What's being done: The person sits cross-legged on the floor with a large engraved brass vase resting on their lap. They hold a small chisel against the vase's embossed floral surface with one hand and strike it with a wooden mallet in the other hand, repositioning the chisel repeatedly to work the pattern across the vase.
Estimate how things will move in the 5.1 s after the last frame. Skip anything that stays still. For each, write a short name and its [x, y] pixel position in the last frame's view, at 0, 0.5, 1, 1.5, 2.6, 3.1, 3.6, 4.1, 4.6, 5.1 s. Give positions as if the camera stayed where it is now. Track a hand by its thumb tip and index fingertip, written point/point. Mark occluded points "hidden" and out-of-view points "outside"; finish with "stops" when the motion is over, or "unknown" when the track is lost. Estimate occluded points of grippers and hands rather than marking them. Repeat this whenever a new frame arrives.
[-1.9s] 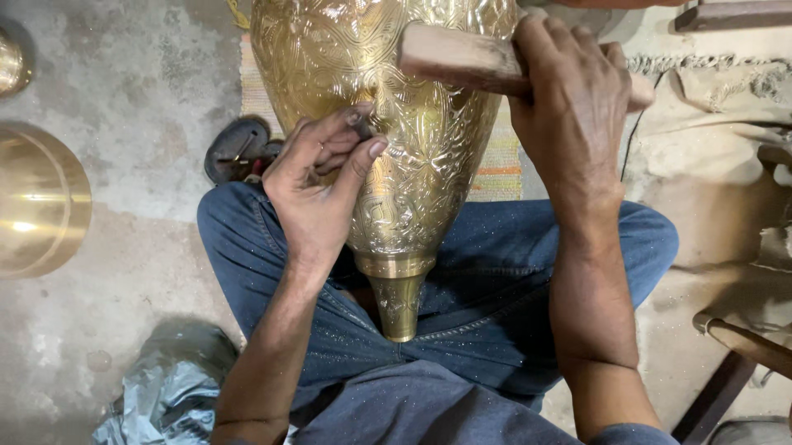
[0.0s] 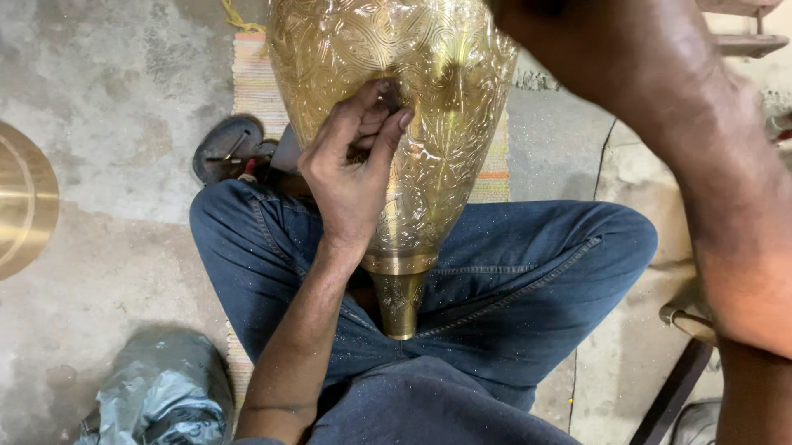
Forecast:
wooden mallet stick: hidden [500, 39] [461, 21] hidden [500, 45] [511, 54] [509, 56] [510, 33] [508, 64] [523, 67]

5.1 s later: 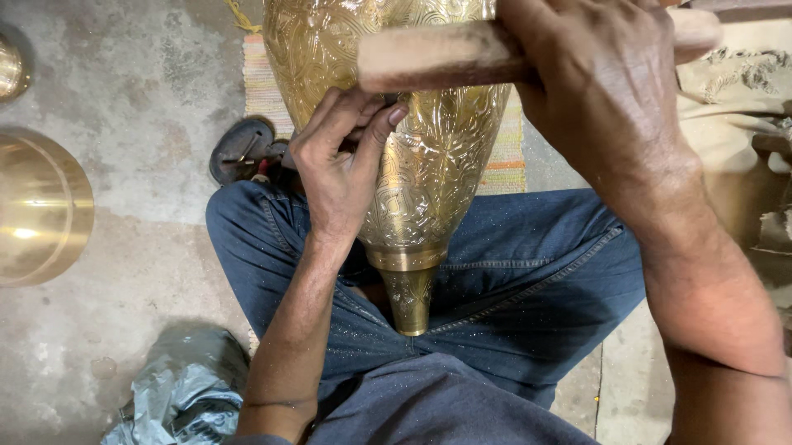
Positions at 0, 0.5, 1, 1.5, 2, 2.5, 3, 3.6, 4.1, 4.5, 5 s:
small metal chisel: [390, 99] [390, 94] [341, 98] [301, 101] [268, 104] [429, 95] [424, 82] [420, 83] [419, 86] [423, 84] [424, 76]
wooden mallet stick: [526, 51] [499, 46] [492, 84] [540, 36] [533, 42] outside [538, 31] [525, 61] [533, 55] [542, 40] [537, 25]
left hand: [397, 112]/[384, 84] [395, 118]/[386, 90] [381, 127]/[380, 120] [298, 93]/[301, 91] [274, 90]/[279, 89] [422, 110]/[420, 79] [422, 109]/[417, 75] [421, 107]/[414, 76] [418, 110]/[411, 80] [418, 111]/[413, 80] [421, 108]/[416, 68]
right hand: [511, 44]/[525, 22] [498, 64]/[513, 33] [486, 82]/[506, 56] outside/[512, 31] outside/[490, 23] [521, 34]/outside [537, 44]/outside [524, 57]/[545, 24] [517, 49]/[547, 44] [519, 49]/[533, 34] [531, 37]/outside

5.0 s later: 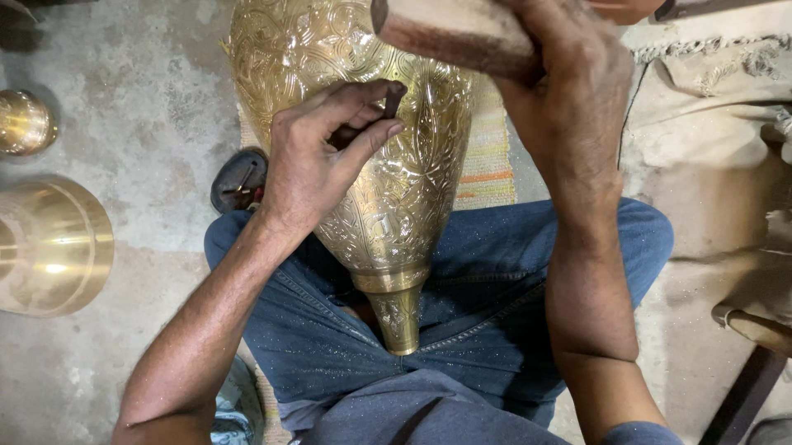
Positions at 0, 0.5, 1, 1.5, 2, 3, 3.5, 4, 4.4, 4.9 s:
wooden mallet stick: [497, 42] [492, 78] [491, 77] [534, 49] [488, 51] [476, 48] [487, 47] [486, 40] [459, 77] [469, 73]
left hand: [392, 131]/[384, 94] [395, 131]/[385, 101] [396, 127]/[385, 102] [395, 129]/[387, 96] [396, 129]/[388, 98] [395, 129]/[390, 102] [396, 128]/[392, 99] [397, 129]/[394, 101] [400, 128]/[401, 93] [400, 132]/[401, 103]
right hand: [494, 53]/[514, 14] [490, 72]/[510, 54] [484, 69]/[505, 40] [496, 40]/[510, 54] [489, 49]/[507, 43] [473, 69]/[493, 47] [475, 68]/[497, 51] [468, 66]/[496, 45] [467, 74]/[479, 36] [469, 68]/[483, 36]

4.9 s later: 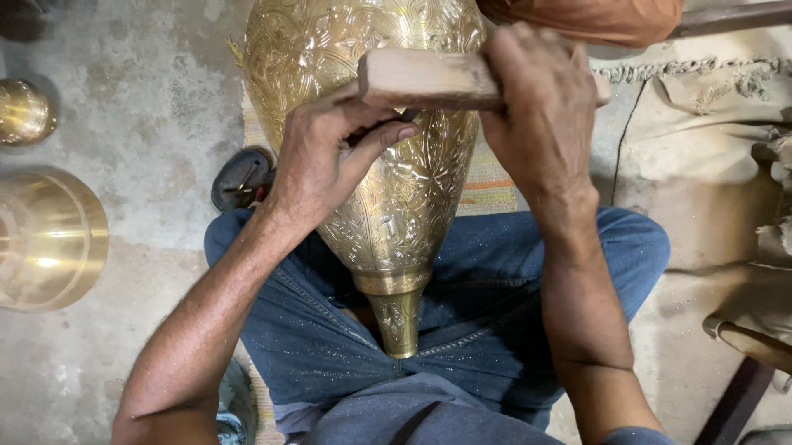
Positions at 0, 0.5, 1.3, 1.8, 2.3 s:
wooden mallet stick: [476, 82] [479, 65] [457, 83] [478, 75] [510, 58]

